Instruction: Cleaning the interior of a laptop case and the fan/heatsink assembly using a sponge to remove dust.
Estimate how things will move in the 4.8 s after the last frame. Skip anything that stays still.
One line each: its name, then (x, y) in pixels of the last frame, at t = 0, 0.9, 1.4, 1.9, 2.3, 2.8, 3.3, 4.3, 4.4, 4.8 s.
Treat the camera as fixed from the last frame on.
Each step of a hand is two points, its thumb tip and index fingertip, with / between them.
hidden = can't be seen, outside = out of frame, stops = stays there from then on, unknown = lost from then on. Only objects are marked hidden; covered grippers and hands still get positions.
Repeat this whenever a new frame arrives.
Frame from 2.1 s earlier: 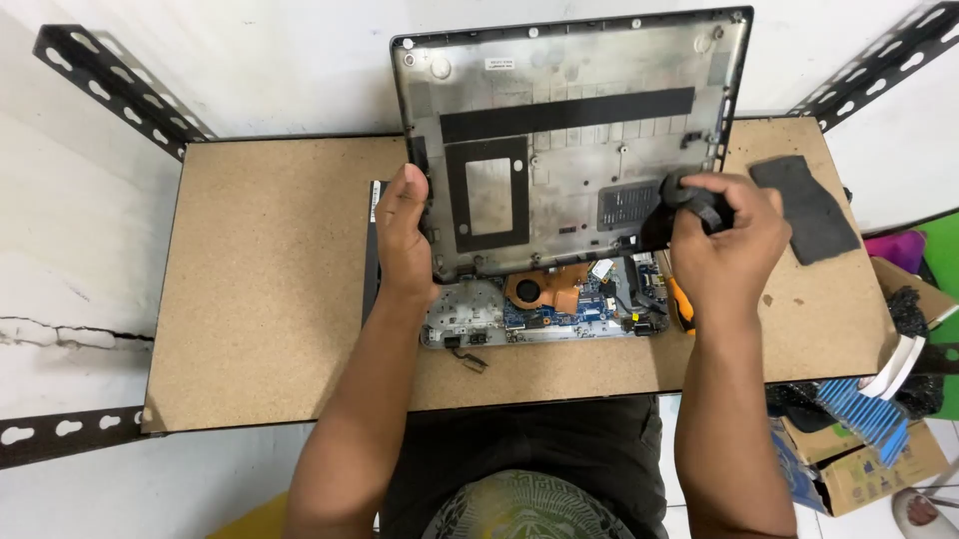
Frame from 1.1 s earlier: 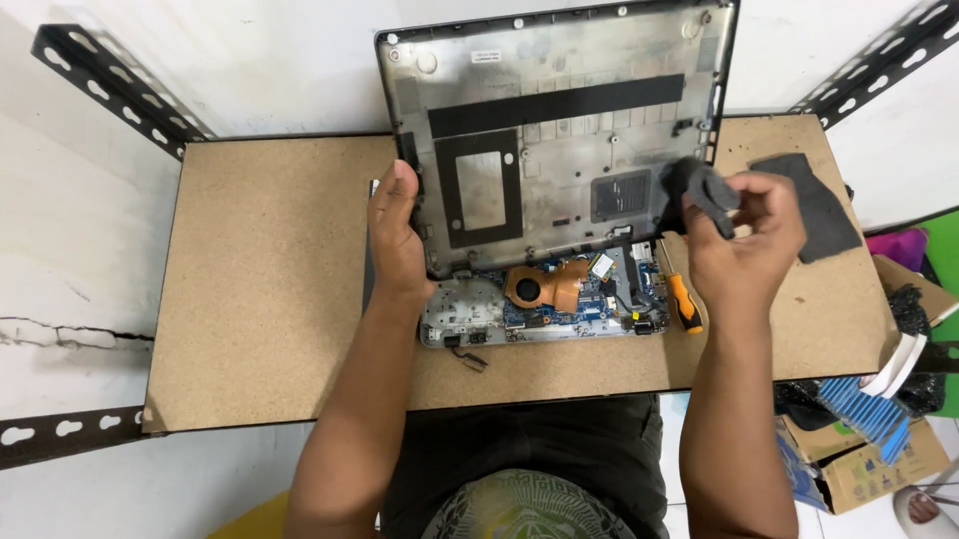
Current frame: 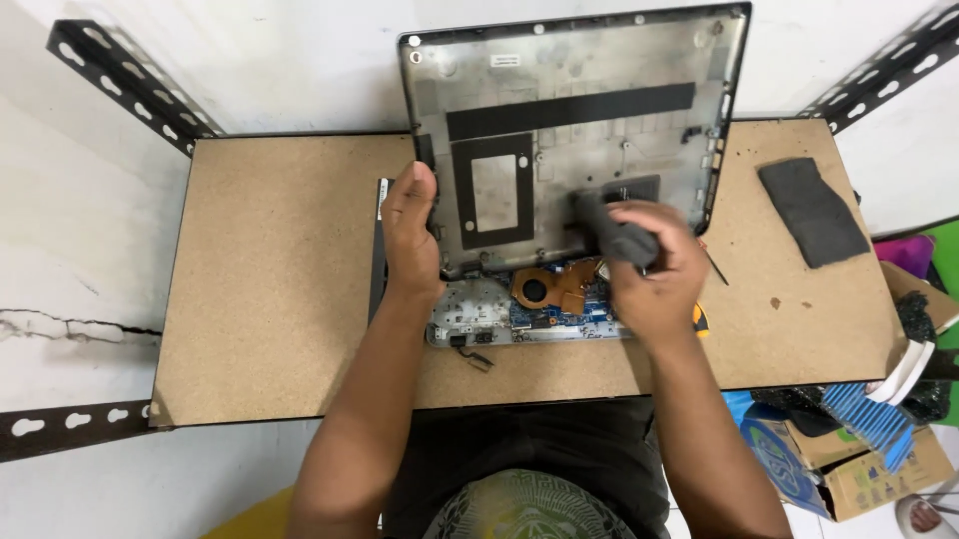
laptop bottom cover: (572, 142) (611, 180) (616, 191) (568, 148) (565, 147) (576, 151) (577, 156) (584, 162) stops
folded dark gray sponge: (614, 232) (732, 128) (471, 158) (468, 268) (471, 281) (515, 278) (531, 261) (608, 263) (593, 266) (590, 262)
left hand: (423, 180)/(433, 197) (454, 183)/(493, 172) (447, 184)/(483, 146) (419, 177)/(455, 160) (422, 180)/(449, 165) (426, 183)/(445, 156) (428, 182)/(445, 154) (435, 182)/(457, 153) (438, 178)/(459, 145) (436, 181)/(456, 153)
right hand: (609, 233)/(610, 217) (728, 127)/(737, 100) (475, 162)/(466, 124) (488, 269)/(455, 246) (492, 280)/(453, 263) (550, 276)/(498, 258) (556, 281)/(514, 245) (624, 274)/(586, 250) (609, 279)/(574, 253) (592, 277)/(566, 253)

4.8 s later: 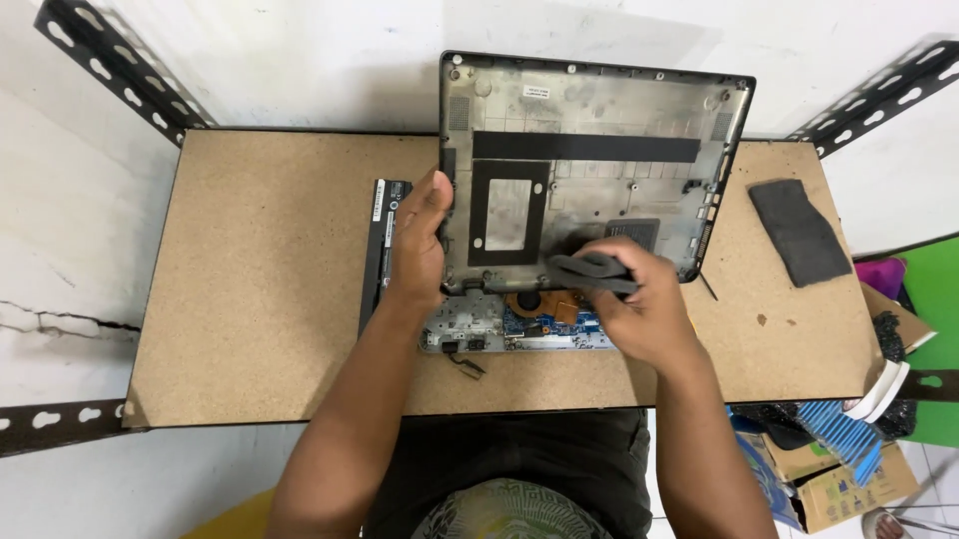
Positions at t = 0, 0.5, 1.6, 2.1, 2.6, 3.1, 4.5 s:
folded dark gray sponge: (590, 273) (709, 247) (706, 260) (656, 286) (672, 276) (608, 291) (772, 252)
left hand: (437, 184)/(459, 156) (436, 171)/(471, 166) (427, 175)/(448, 153) (432, 182)/(448, 163) (429, 186)/(448, 167) (438, 177)/(450, 152) (429, 180)/(446, 186)
right hand: (591, 287)/(567, 262) (693, 242)/(706, 233) (688, 260)/(695, 234) (678, 303)/(638, 272) (659, 284)/(651, 255) (629, 308)/(591, 277) (751, 242)/(768, 241)

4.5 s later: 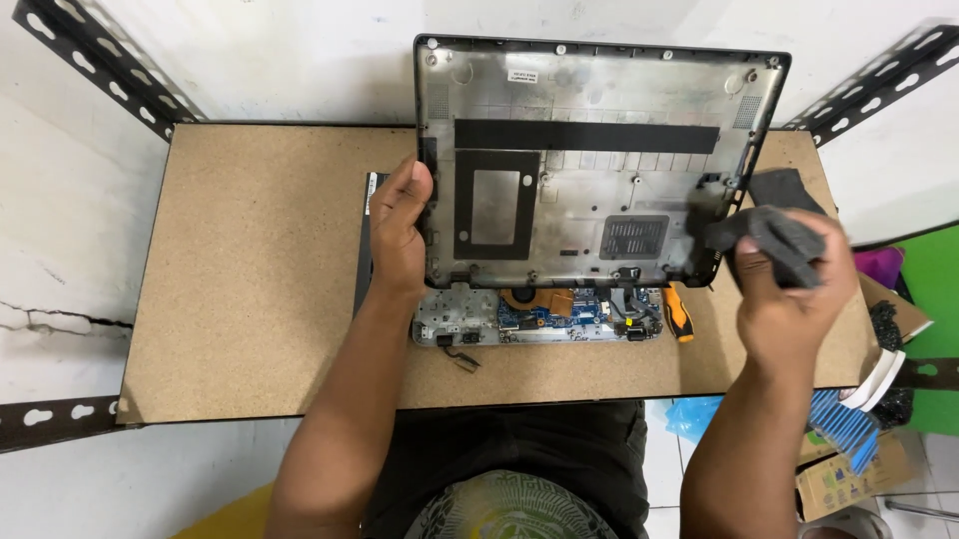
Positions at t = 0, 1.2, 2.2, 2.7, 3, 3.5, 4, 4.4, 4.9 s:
laptop bottom cover: (587, 165) (566, 143) (560, 143) (573, 159) (584, 168) (570, 158) (575, 162) stops
folded dark gray sponge: (767, 243) (732, 270) (760, 265) (728, 233) (740, 217) (698, 236) (560, 255) (470, 248) (462, 289)
left hand: (420, 172)/(438, 178) (406, 158)/(433, 175) (410, 159)/(405, 205) (423, 166)/(448, 178) (429, 168)/(455, 161) (422, 166)/(443, 146) (425, 173)/(436, 140) (423, 171)/(446, 152) (428, 174)/(446, 152)
right hand: (746, 232)/(763, 231) (703, 263)/(741, 283) (738, 244)/(766, 255) (701, 227)/(721, 216) (718, 207)/(736, 206) (675, 222)/(689, 226) (552, 240)/(550, 231) (476, 232)/(460, 223) (479, 279)/(444, 272)

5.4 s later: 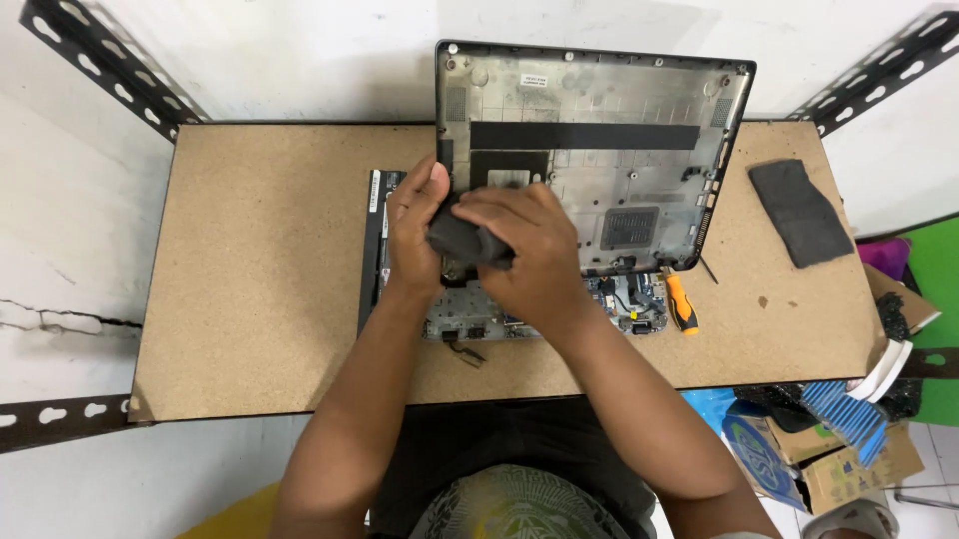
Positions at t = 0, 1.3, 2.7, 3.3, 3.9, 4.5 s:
laptop bottom cover: (584, 162) (580, 157) (440, 140) (283, 228) (237, 258) (235, 252)
folded dark gray sponge: (466, 235) (517, 264) (709, 229) (676, 212) (660, 216) (669, 217)
left hand: (430, 180)/(445, 157) (430, 165)/(450, 141) (284, 159)/(304, 159) (164, 305)/(157, 294) (232, 380)/(205, 408) (207, 359)/(169, 338)
right hand: (474, 223)/(449, 209) (526, 258)/(495, 198) (678, 225)/(703, 208) (648, 219)/(667, 197) (639, 222)/(659, 196) (647, 220)/(667, 200)

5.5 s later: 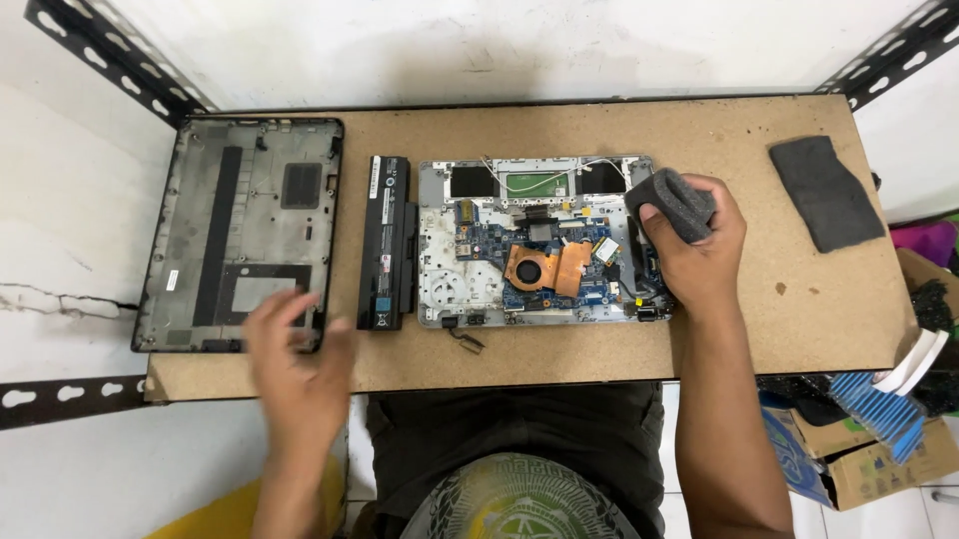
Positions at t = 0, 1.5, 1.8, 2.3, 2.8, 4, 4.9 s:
folded dark gray sponge: (670, 204) (681, 206) (688, 205) (691, 205) (692, 191) (622, 165) (633, 164)
fan and copper heatsink assembly: (547, 268) (547, 268) (564, 268) (560, 263) (557, 219) (544, 172) (546, 173)
left hand: (344, 325)/(319, 296) (468, 289)/(474, 263) (541, 293)/(553, 264) (547, 289)/(551, 261) (558, 208)/(548, 208) (521, 151)/(556, 156) (515, 154)/(553, 177)
right hand: (646, 206)/(670, 190) (653, 206)/(676, 189) (666, 203)/(688, 190) (668, 203)/(690, 189) (670, 191)/(694, 171) (599, 161)/(612, 153) (609, 157)/(622, 155)

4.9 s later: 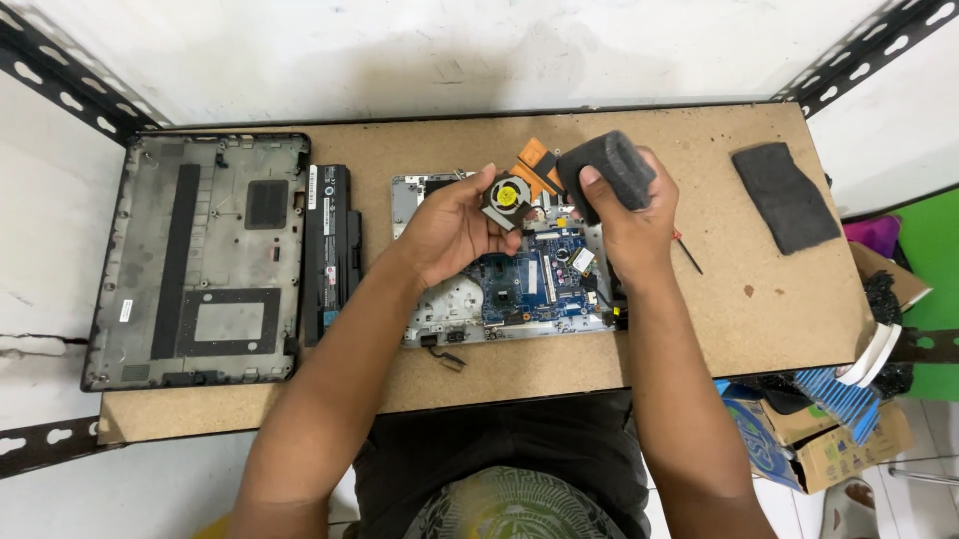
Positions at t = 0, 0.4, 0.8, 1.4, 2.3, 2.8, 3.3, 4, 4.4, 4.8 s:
folded dark gray sponge: (605, 175) (607, 175) (625, 170) (579, 187) (575, 195) (586, 193) (601, 188) (599, 186) (603, 186) (644, 173)
fan and copper heatsink assembly: (520, 186) (523, 190) (517, 173) (523, 183) (525, 201) (530, 213) (535, 217) (540, 227) (539, 222) (536, 199)
left hand: (488, 167)/(527, 189) (510, 188)/(532, 189) (508, 196)/(515, 171) (523, 229)/(529, 176) (523, 240)/(536, 192) (523, 247)/(546, 196) (519, 255)/(546, 205) (521, 260)/(551, 220) (521, 251)/(547, 213) (513, 237)/(534, 191)
right hand: (582, 169)/(594, 166) (581, 171)/(599, 164) (601, 161)/(618, 160) (552, 183)/(566, 175) (546, 185)/(572, 179) (541, 183)/(561, 188) (572, 169)/(589, 189) (568, 173)/(588, 186) (575, 184)/(582, 178) (639, 154)/(629, 146)

